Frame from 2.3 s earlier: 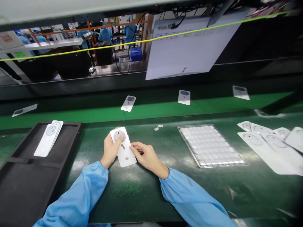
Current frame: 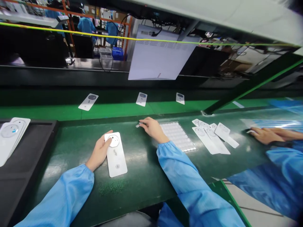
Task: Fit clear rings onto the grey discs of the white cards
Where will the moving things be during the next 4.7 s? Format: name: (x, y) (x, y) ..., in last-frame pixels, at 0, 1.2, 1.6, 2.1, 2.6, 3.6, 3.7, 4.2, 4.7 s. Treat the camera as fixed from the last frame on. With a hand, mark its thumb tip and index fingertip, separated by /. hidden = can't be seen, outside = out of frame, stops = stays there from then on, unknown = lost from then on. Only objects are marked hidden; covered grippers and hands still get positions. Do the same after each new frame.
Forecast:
small clear ring: (140, 123) (118, 141) stops
left hand: (114, 137)/(112, 132) (118, 143)/(119, 140) (120, 146)/(121, 142) (121, 147)/(116, 134) (120, 147)/(104, 126) (117, 142)/(108, 128) stops
right hand: (138, 123)/(139, 123) (118, 141)/(118, 145) (117, 144)/(120, 149) (118, 141)/(120, 145) (115, 142)/(117, 145) (117, 141)/(119, 139) (117, 141)/(119, 139) (118, 141)/(122, 139) (120, 142)/(117, 139)

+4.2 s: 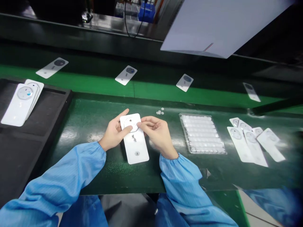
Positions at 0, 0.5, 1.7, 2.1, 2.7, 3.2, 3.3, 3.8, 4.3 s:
right hand: (136, 124)/(139, 123) (138, 126)/(134, 121) (139, 124)/(137, 124) (139, 122)/(138, 126) (138, 123)/(138, 127) (139, 123)/(138, 128) (139, 123)/(139, 128) (142, 123)/(139, 130) (143, 123)/(142, 131)

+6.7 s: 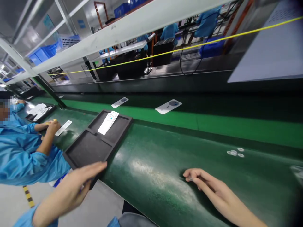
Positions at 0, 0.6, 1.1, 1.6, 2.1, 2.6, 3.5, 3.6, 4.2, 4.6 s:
white card with grey disc: (120, 102) (115, 112) (111, 120) (115, 123) stops
white card with grey disc: (169, 107) (169, 107) (169, 107) (165, 97) (207, 156) (201, 160) (187, 166) (185, 165) (184, 166) (187, 166)
small clear ring: (190, 178) (196, 161) hidden hidden hidden hidden hidden hidden hidden hidden
small blue protective film: hidden hidden hidden hidden (196, 143) (196, 143) (187, 156) (187, 157) (188, 157) (200, 161)
right hand: (191, 176)/(187, 182) (198, 160)/(193, 166) (197, 162)/(193, 170) (201, 166)/(203, 171) (209, 161)/(210, 160) (199, 165)/(190, 162) (196, 163)/(186, 154) (195, 162)/(185, 155) (192, 161)/(185, 157) (201, 162)/(195, 161)

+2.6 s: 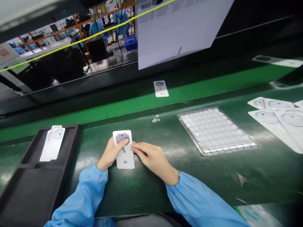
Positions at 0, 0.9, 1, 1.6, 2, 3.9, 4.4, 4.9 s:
white card with grey disc: (124, 149) (119, 159) (118, 159) (118, 160) (117, 160) hidden hidden hidden
white card with grey disc: (161, 88) (161, 88) (161, 88) (161, 88) (161, 88) (120, 101) (120, 116) (121, 131)
small blue protective film: (127, 139) (128, 144) (128, 144) (129, 144) (133, 145) hidden hidden hidden
left hand: (129, 140)/(129, 140) (131, 147)/(131, 147) (131, 148)/(131, 148) (130, 148)/(130, 151) (131, 148)/(132, 148) (132, 99)/(120, 100) unknown
right hand: (134, 149)/(129, 149) (135, 146)/(127, 142) (134, 146)/(127, 143) (131, 147)/(128, 145) (133, 145)/(131, 147) unknown

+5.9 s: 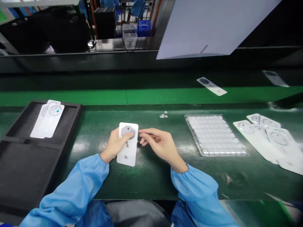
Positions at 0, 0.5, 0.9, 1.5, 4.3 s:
left hand: (135, 133)/(132, 133) (135, 135)/(134, 135) (133, 135)/(133, 134) (131, 139)/(134, 134) unknown
right hand: (141, 134)/(137, 134) (137, 137)/(132, 133) (137, 137)/(130, 133) (136, 136)/(131, 132) outside

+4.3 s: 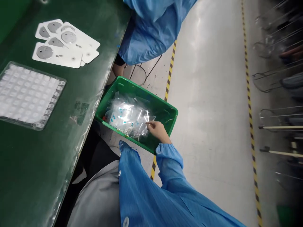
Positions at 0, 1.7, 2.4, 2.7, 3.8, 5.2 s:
small clear ring: hidden hidden (116, 115) (47, 172) outside outside
right hand: (148, 126)/(144, 125) (115, 127)/(115, 124) (112, 114)/(115, 121) (40, 179)/(58, 175) outside outside

